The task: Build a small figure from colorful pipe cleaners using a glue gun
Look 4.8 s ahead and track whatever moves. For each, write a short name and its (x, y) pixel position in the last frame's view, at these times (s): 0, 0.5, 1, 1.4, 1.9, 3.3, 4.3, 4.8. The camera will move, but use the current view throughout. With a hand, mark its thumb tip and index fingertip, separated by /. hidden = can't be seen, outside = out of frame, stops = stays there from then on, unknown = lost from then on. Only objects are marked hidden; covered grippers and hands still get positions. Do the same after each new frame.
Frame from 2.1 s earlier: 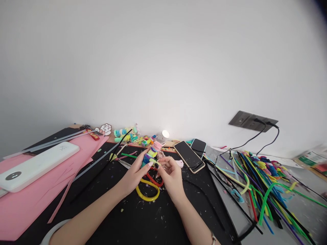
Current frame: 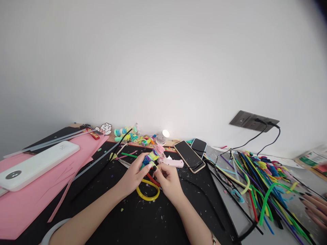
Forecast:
multicolored pipe cleaner figure: (153, 156) (153, 157) (147, 152) (143, 147) (139, 139) (138, 140) (142, 152) (145, 151)
green pipe cleaner: (130, 156) (130, 156) (130, 156) (130, 156) (130, 156) (174, 136) (177, 159) (171, 168)
left hand: (152, 162)/(155, 156) (151, 162)/(155, 156) (144, 151)/(147, 154) (144, 157)/(140, 155) (140, 148)/(136, 141) (135, 146)/(132, 142) (136, 157)/(134, 155) (138, 150)/(138, 156)
right hand: (155, 170)/(159, 179) (155, 169)/(156, 179) (165, 161)/(159, 166) (173, 157)/(169, 157) (172, 158)/(168, 158) (172, 138)/(172, 135) (175, 159)/(175, 157) (169, 161)/(165, 157)

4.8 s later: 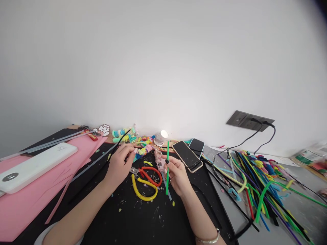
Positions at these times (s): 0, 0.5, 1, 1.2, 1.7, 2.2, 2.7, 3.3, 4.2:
green pipe cleaner: (168, 167) (166, 170) (166, 171) (165, 171) (165, 171) (163, 174) (160, 165) stops
left hand: (136, 151)/(136, 156) (145, 155)/(141, 166) (150, 162)/(148, 167) (150, 161)/(146, 170) (148, 159)/(140, 172) (150, 160)/(151, 165) (149, 158)/(147, 164) (152, 163)/(146, 173) (151, 161)/(147, 171)
right hand: (166, 161)/(162, 157) (163, 163)/(159, 160) (163, 164)/(158, 161) (162, 165)/(157, 161) (162, 166)/(158, 161) (161, 169)/(154, 169) (159, 172)/(158, 162) (158, 165)/(158, 172) (157, 165)/(157, 171)

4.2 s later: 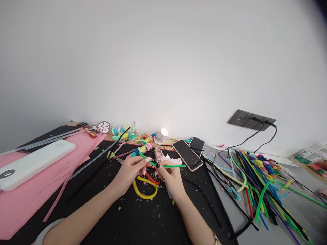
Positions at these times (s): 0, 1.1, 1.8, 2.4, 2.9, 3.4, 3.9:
green pipe cleaner: (160, 166) (155, 175) (157, 177) (164, 165) (164, 167) (160, 170) (158, 174)
left hand: (151, 159)/(146, 169) (153, 200)/(143, 205) (155, 198)/(145, 201) (153, 170)/(153, 176) (152, 172)/(151, 180) (155, 176)/(151, 181) (159, 181)/(151, 187)
right hand: (157, 164)/(157, 169) (150, 179)/(157, 190) (151, 176)/(159, 187) (161, 162)/(161, 175) (160, 164)/(165, 174) (158, 165)/(161, 177) (159, 165)/(163, 176)

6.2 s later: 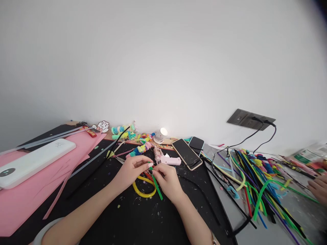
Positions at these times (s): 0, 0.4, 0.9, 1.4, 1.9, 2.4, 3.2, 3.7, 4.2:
green pipe cleaner: (155, 181) (155, 179) (158, 180) (160, 172) (155, 158) (158, 161) (165, 164) stops
left hand: (152, 165)/(153, 164) (151, 166)/(152, 162) (155, 168)/(154, 171) (153, 164)/(151, 171) (145, 153)/(145, 156) (147, 154)/(147, 157) (152, 163)/(152, 167) stops
right hand: (153, 170)/(153, 177) (158, 167)/(158, 175) (163, 162)/(164, 171) (174, 156)/(169, 170) (180, 156)/(175, 153) (160, 168)/(160, 169) (167, 158)/(170, 171) stops

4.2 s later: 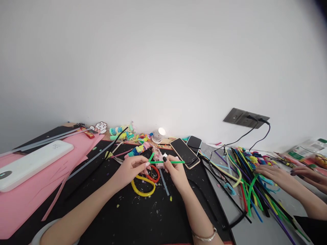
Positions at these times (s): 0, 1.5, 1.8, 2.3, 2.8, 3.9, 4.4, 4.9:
green pipe cleaner: (163, 162) (153, 150) (153, 150) (153, 149) (153, 149) (149, 149) (145, 143) (160, 157)
pink glue gun: (159, 157) (163, 159) (162, 159) (163, 158) (163, 158) (164, 158) (169, 154) (160, 156)
left hand: (150, 163)/(150, 168) (141, 157)/(139, 162) (141, 157)/(139, 162) (141, 157)/(139, 162) (140, 157)/(138, 162) (140, 157)/(138, 162) (136, 151)/(134, 158) (147, 159)/(142, 167)
right hand: (164, 158)/(166, 168) (159, 164)/(156, 157) (158, 164)/(155, 158) (159, 163)/(156, 160) (160, 164)/(156, 159) (162, 163)/(159, 160) (168, 159)/(167, 155) (163, 160)/(163, 162)

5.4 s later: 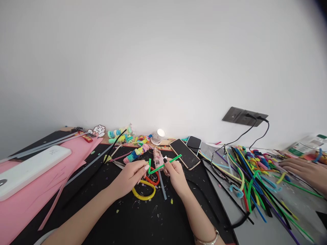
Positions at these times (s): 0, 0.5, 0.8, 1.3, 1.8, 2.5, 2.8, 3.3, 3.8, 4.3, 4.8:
green pipe cleaner: (162, 166) (161, 168) (160, 169) (159, 169) (159, 169) (158, 169) (159, 170) (158, 176) (159, 175) (168, 163) (167, 164)
left hand: (149, 165)/(143, 178) (150, 172)/(143, 182) (152, 175)/(145, 185) (152, 177)/(146, 186) (151, 178)/(146, 187) (152, 177)/(145, 185) (154, 178)/(144, 186) (157, 185)/(144, 190) (158, 183)/(146, 192) (153, 173)/(138, 176) (149, 164)/(149, 175)
right hand: (165, 159)/(168, 173) (162, 161)/(166, 175) (161, 161)/(166, 175) (160, 162)/(164, 176) (159, 163)/(162, 176) (159, 162)/(162, 176) (157, 165)/(162, 176) (154, 173)/(164, 181) (156, 173)/(165, 181) (166, 161)/(171, 171) (165, 160)/(169, 171)

